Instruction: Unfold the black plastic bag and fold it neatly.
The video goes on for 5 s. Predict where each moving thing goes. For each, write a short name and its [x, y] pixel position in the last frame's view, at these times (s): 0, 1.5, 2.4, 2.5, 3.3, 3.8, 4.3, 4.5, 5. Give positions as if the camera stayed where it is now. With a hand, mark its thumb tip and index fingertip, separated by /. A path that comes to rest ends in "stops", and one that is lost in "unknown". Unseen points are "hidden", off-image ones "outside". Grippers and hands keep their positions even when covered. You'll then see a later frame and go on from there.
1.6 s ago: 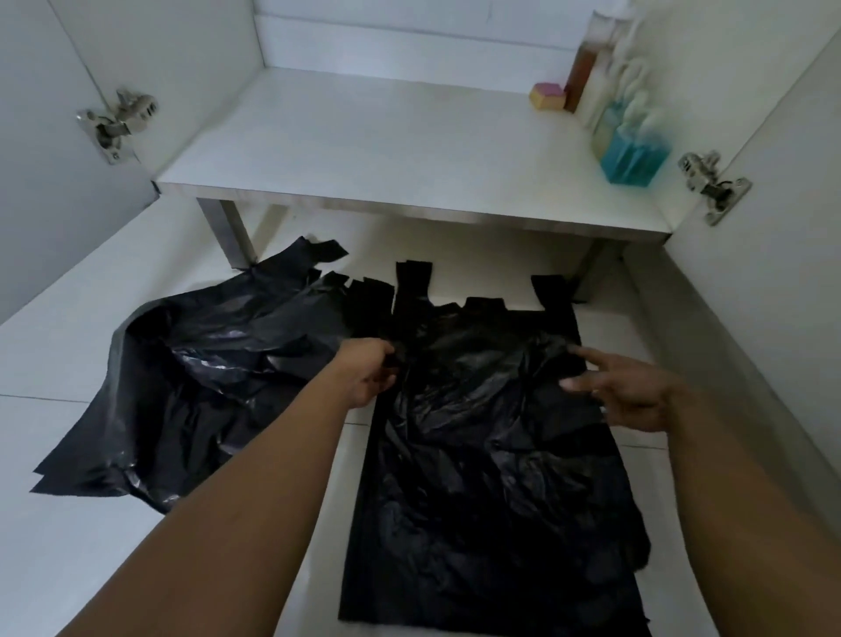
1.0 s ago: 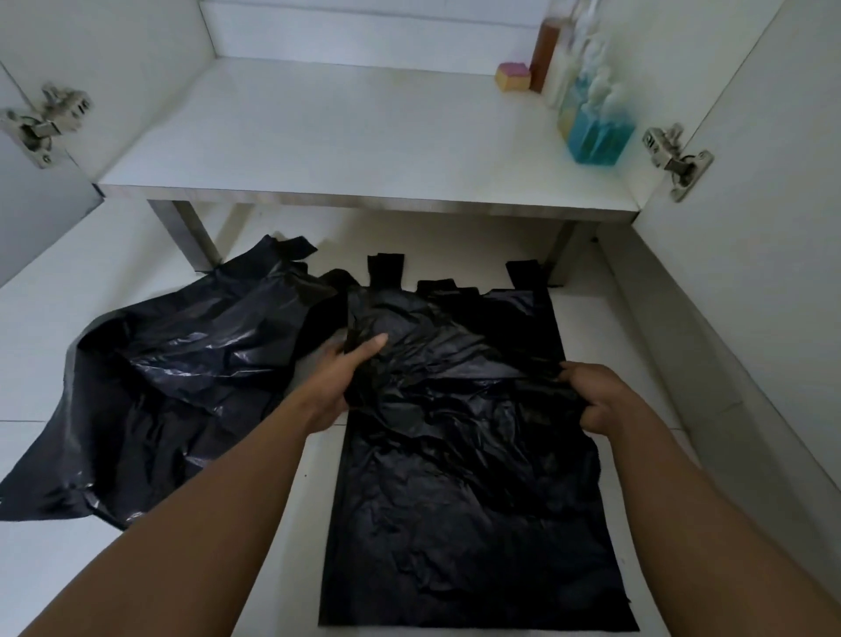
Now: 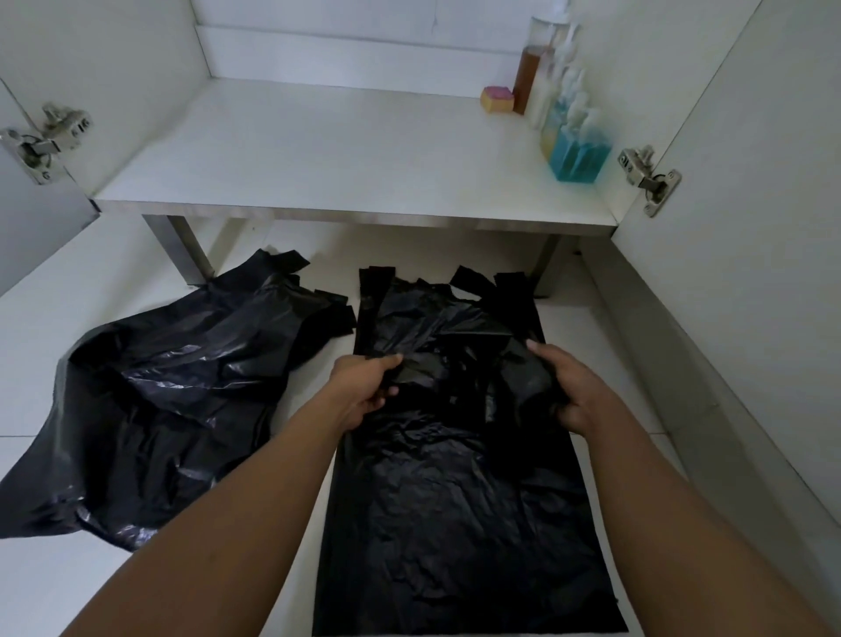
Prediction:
black plastic bag: [460, 361] [451, 457] [454, 457] [455, 455] [457, 448] [461, 452] [461, 452] [459, 453] [462, 460]
left hand: [405, 357]/[398, 362] [433, 509]/[409, 422] [451, 524]/[423, 442] [451, 524]/[423, 442] [454, 459]/[430, 407] stops
right hand: [519, 348]/[516, 353] [471, 478]/[492, 453] [521, 480]/[527, 460] [572, 480]/[578, 466] [480, 369]/[482, 355] [507, 312]/[509, 309] [514, 271]/[515, 272] [515, 268]/[517, 274] [503, 314]/[513, 304]

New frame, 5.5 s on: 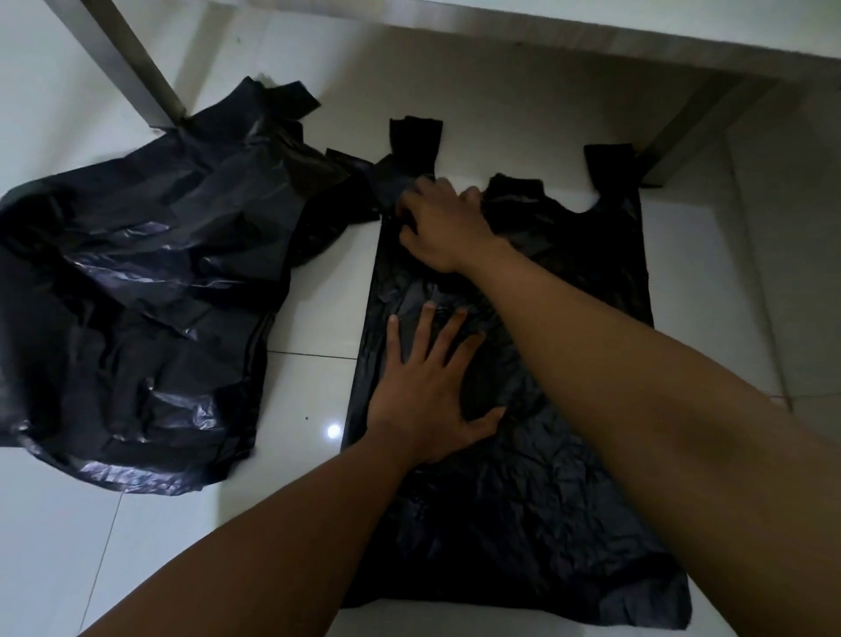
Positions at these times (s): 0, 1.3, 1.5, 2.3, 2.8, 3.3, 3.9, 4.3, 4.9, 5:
left hand: [504, 405]/[477, 327] [508, 408]/[485, 320] [507, 408]/[485, 321] [510, 409]/[486, 318] [511, 411]/[487, 320] [511, 417]/[487, 323] [497, 487]/[479, 413] [495, 493]/[474, 404] [477, 406]/[462, 341] [390, 326]/[373, 274]
right hand: [404, 228]/[405, 215] [439, 299]/[431, 287] [466, 248]/[450, 218] [376, 246]/[350, 217] [602, 277]/[606, 256] [546, 420]/[537, 406] [529, 451]/[529, 426] [683, 489]/[691, 468] [539, 359]/[532, 350] [485, 315]/[476, 305]

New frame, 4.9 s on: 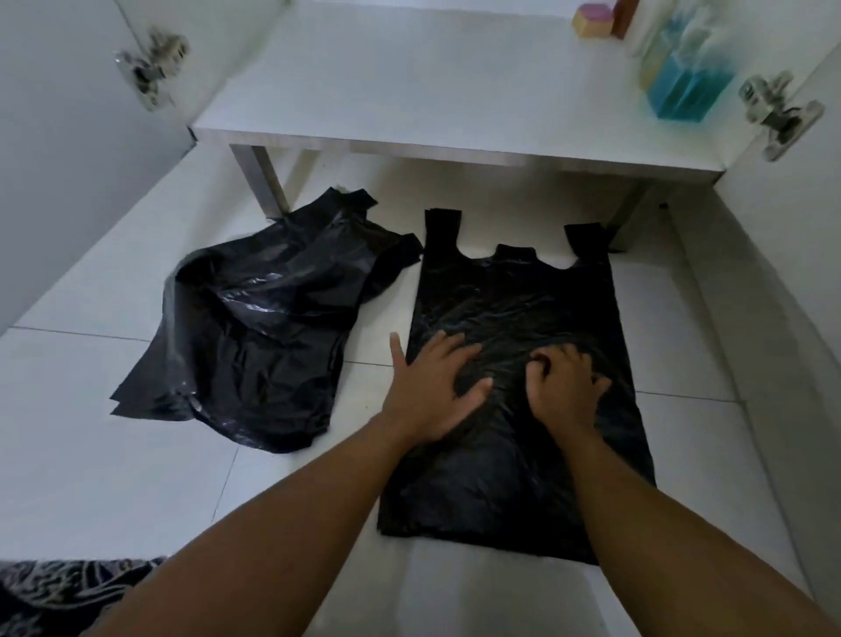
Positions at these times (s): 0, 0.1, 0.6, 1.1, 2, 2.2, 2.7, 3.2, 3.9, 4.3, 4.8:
black plastic bag: [269, 322] [269, 322] [287, 326] [278, 315] [516, 279] [522, 320] [520, 385] stops
left hand: [490, 378]/[479, 341] [433, 325]/[422, 296] [209, 334]/[194, 332] [166, 243]/[175, 264] [429, 315]/[433, 327] [446, 351]/[446, 355] [422, 407]/[428, 401] [496, 432]/[467, 385] [504, 471]/[482, 397] [508, 482]/[484, 401] [500, 520]/[481, 401]
right hand: [536, 362]/[531, 358] [495, 328]/[489, 324] [309, 348]/[339, 355] [305, 258]/[308, 271] [594, 332]/[590, 332] [595, 368]/[604, 362] [611, 420]/[628, 416] [610, 402]/[647, 381] [560, 434]/[574, 420] [563, 440]/[577, 425] [636, 479]/[647, 464]

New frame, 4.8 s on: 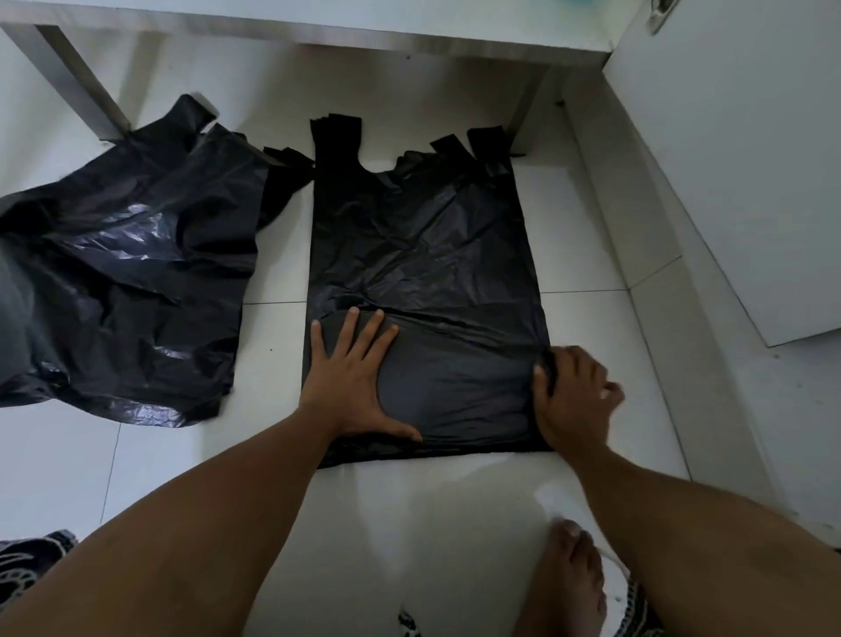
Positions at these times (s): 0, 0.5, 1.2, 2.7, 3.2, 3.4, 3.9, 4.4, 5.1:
black plastic bag: [427, 305] [427, 305] [427, 298] [426, 293] [423, 292] [423, 300] [425, 304] [424, 310] [410, 303]
left hand: [421, 432]/[393, 323] [428, 324]/[395, 291] [434, 326]/[412, 264] [431, 326]/[409, 261] [433, 328]/[405, 259] [434, 328]/[401, 260] [406, 343]/[395, 295] [400, 373]/[385, 326] [314, 288]/[296, 265]
right hand: [541, 370]/[551, 355] [442, 283]/[441, 275] [478, 152]/[479, 145] [349, 223]/[335, 221] [401, 175]/[396, 153] [461, 276]/[457, 268] [449, 340]/[444, 325] [472, 360]/[472, 345] [407, 269]/[404, 261]

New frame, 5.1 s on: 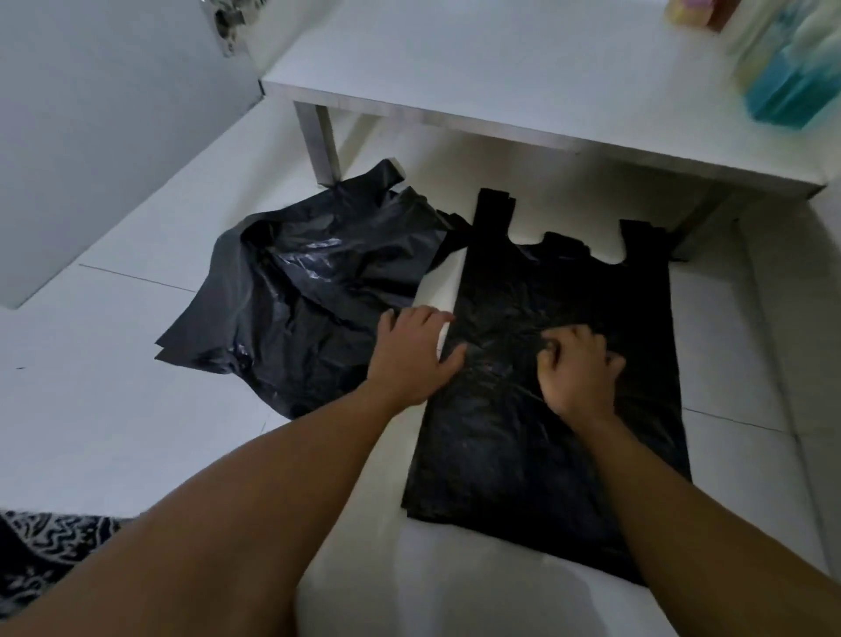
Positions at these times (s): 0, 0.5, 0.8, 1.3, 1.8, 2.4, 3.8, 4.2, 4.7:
black plastic bag: [335, 289] [335, 298] [351, 290] [517, 306] [556, 379] [556, 386] stops
left hand: [464, 344]/[449, 318] [263, 283]/[258, 286] [267, 229]/[272, 266] [421, 265]/[396, 237] [484, 358]/[472, 341] [490, 351]/[473, 345] [530, 510]/[514, 399] [535, 510]/[521, 396] [560, 342]/[550, 317]
right hand: [549, 348]/[545, 339] [389, 306]/[395, 322] [424, 225]/[424, 220] [638, 284]/[647, 264] [659, 386]/[666, 368] [658, 385]/[659, 391] [535, 445]/[541, 440] [717, 498]/[729, 488] [600, 331]/[595, 320]

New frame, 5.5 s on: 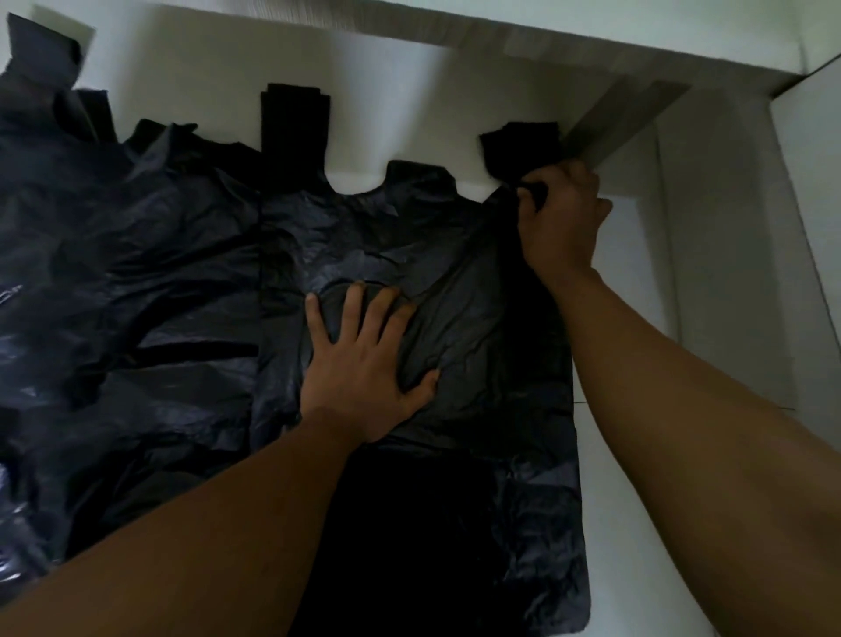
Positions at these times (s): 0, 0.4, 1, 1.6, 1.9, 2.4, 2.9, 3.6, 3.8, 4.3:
black plastic bag: [420, 387] [419, 384] [418, 385] [417, 384] [420, 385] [423, 384] [420, 383] [416, 418] [409, 424] [407, 441]
left hand: [435, 368]/[404, 306] [436, 368]/[404, 307] [434, 368]/[403, 308] [434, 366]/[404, 310] [433, 367]/[404, 309] [433, 366]/[402, 309] [445, 377]/[403, 309] [419, 362]/[407, 305] [418, 338]/[409, 290] [380, 501]/[342, 400]
right hand: [526, 194]/[525, 187] [551, 182]/[566, 169] [524, 215]/[548, 218] [524, 240]/[508, 231] [541, 200]/[539, 177] [536, 144]/[553, 122] [501, 244]/[500, 238] [473, 370]/[469, 353] [451, 422]/[445, 387] [454, 403]/[448, 374]

